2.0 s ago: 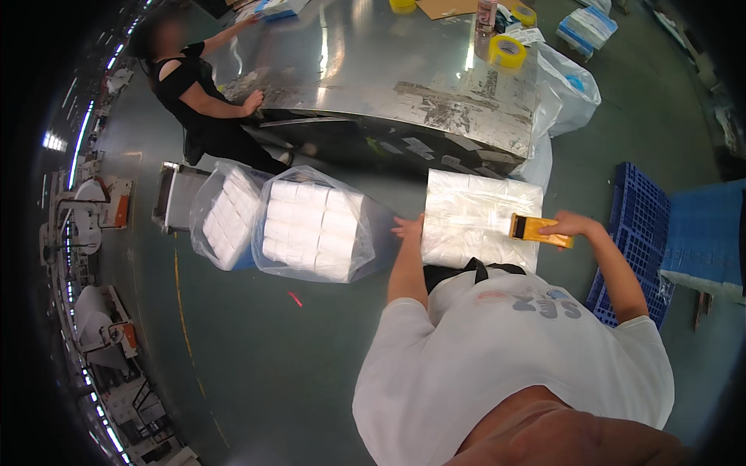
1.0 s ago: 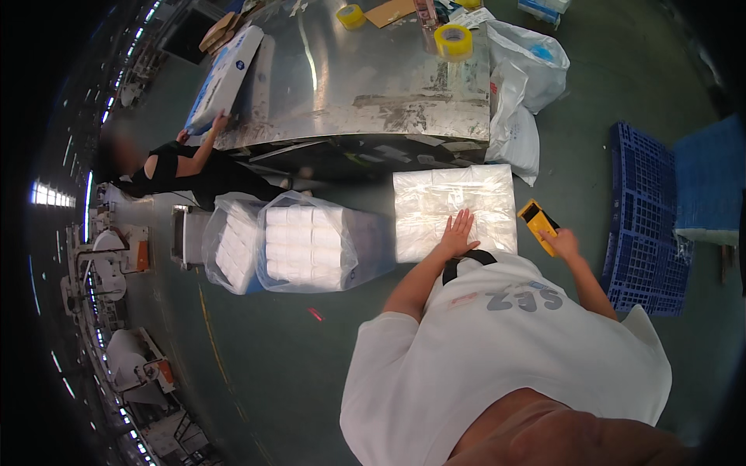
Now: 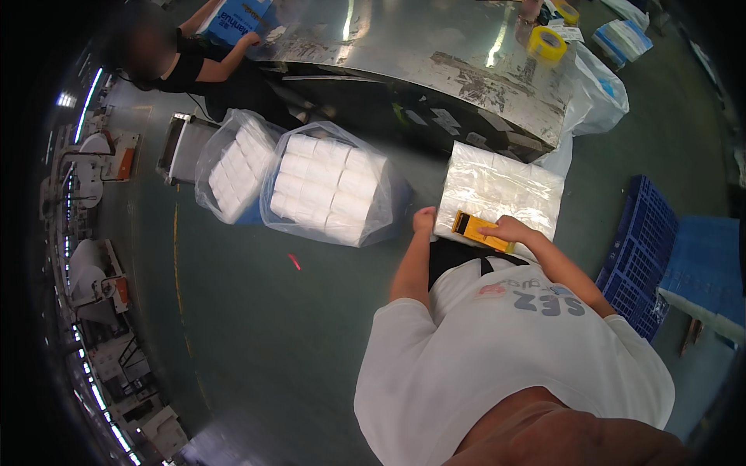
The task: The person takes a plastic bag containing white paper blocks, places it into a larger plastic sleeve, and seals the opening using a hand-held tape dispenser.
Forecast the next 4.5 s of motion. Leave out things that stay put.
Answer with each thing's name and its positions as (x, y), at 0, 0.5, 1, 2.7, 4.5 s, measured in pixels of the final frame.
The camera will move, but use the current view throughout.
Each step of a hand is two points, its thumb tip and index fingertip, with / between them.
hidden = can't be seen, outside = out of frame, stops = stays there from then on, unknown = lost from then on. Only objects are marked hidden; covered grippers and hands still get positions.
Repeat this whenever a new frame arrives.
yellow tape dispenser: (480, 231) (594, 267) (553, 262) (536, 116) (536, 116)
plastic-wrapped pack of white paper blocks: (501, 196) (501, 196) (501, 196) (502, 207) (605, 277)
left hand: (434, 207)/(427, 206) (459, 198)/(441, 187) (487, 230)/(486, 208) (442, 228)/(435, 232) (494, 250)/(495, 249)
right hand: (485, 233)/(504, 236) (595, 268)/(600, 277) (552, 262)/(560, 269) (540, 199)/(553, 192) (590, 294)/(588, 295)

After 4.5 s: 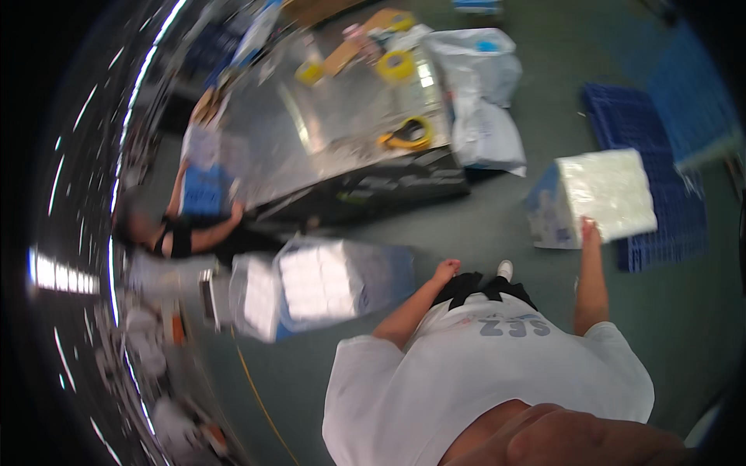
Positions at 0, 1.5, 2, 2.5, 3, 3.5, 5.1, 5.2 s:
plastic bag of white paper blocks: (332, 280) (323, 287) (365, 280) (439, 253) stops
left hand: (464, 260)/(466, 258) (418, 349)/(419, 349) (432, 340)/(435, 337) (389, 331)/(396, 330) (403, 277)/(374, 258) (350, 273)/(348, 274) (387, 299)/(381, 296) (387, 301)/(380, 297)
right hand: (592, 225)/(592, 227) (387, 276)/(389, 281) (434, 273)/(437, 274) (499, 230)/(504, 231) (509, 231)/(512, 229) (512, 219)/(514, 219) (493, 285)/(495, 276) (496, 287)/(497, 276)

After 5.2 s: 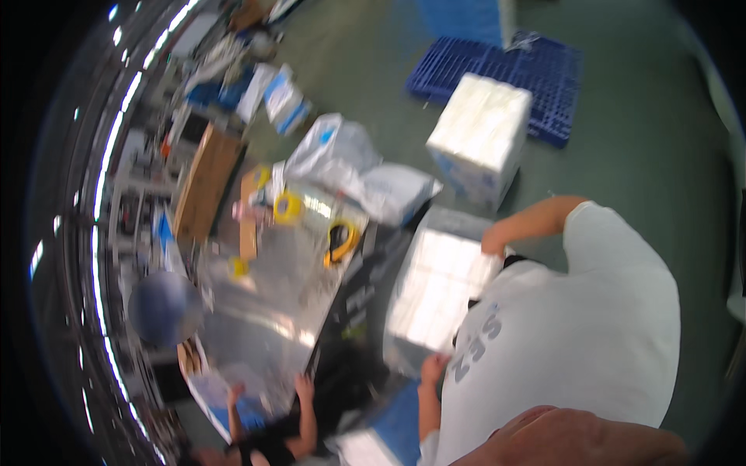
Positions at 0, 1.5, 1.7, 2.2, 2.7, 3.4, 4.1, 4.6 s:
left hand: (449, 358)/(443, 362) (470, 308)/(467, 298) (477, 307)/(470, 290) (463, 301)/(453, 289) (451, 306)/(444, 292) (442, 308)/(421, 300) (408, 376)/(406, 369) (426, 371)/(427, 374)
right hand: (504, 259)/(496, 252) (434, 267)/(440, 261) (420, 268)/(426, 275) (449, 276)/(459, 281) (447, 273)/(458, 280) (459, 268)/(445, 254) (457, 201)/(450, 201) (470, 217)/(469, 218)

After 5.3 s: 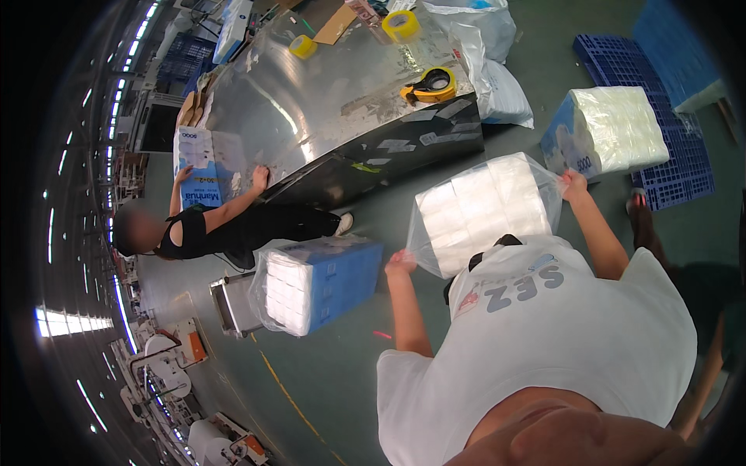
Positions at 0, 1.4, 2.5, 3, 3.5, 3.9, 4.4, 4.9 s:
yellow tape dispenser: (431, 86) (431, 86) (431, 86) (431, 86) (431, 86) (432, 85) (501, 153) (499, 148)
plastic bag of white paper blocks: (484, 214) (468, 181) (469, 190) stops
left hand: (394, 255)/(393, 259) (481, 225)/(481, 205) (467, 213)/(469, 199) (472, 204)/(472, 188) (472, 204)/(480, 188) (472, 206)/(480, 190) (476, 203)/(482, 187) (498, 211)/(505, 194)
right hand: (565, 167)/(567, 170) (499, 201)/(495, 180) (485, 186)/(487, 200) (483, 187)/(483, 201) (595, 144)/(597, 143) (445, 102)/(432, 81) (503, 143)/(506, 132) (501, 154)/(502, 134)

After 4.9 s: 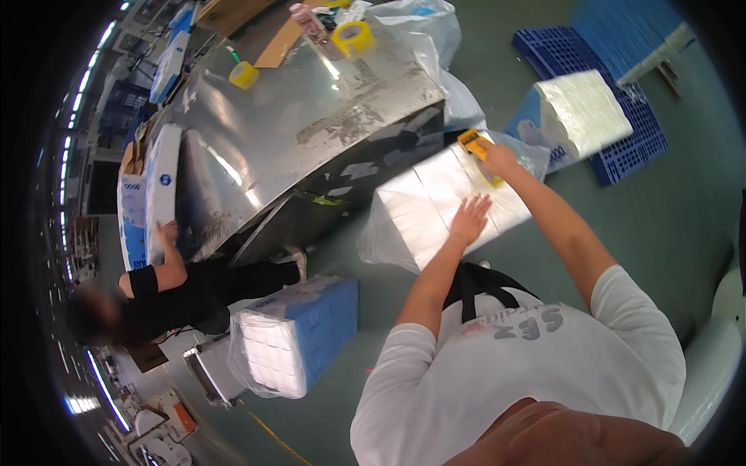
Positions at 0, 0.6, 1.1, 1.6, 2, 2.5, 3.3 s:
yellow tape dispenser: (480, 154) (535, 268) (517, 247) (529, 261) (440, 175) (476, 241) (486, 252)
left hand: (487, 219)/(491, 200) (484, 220)/(489, 203) (479, 221)/(485, 204) (452, 229)/(455, 209) (447, 228)/(444, 208) (446, 225)/(442, 203) (421, 235)/(419, 213)
right hand: (481, 159)/(479, 138) (535, 292)/(537, 264) (515, 255)/(515, 238) (526, 262)/(528, 240) (441, 182)/(443, 163) (478, 258)/(481, 234) (484, 250)/(482, 239)

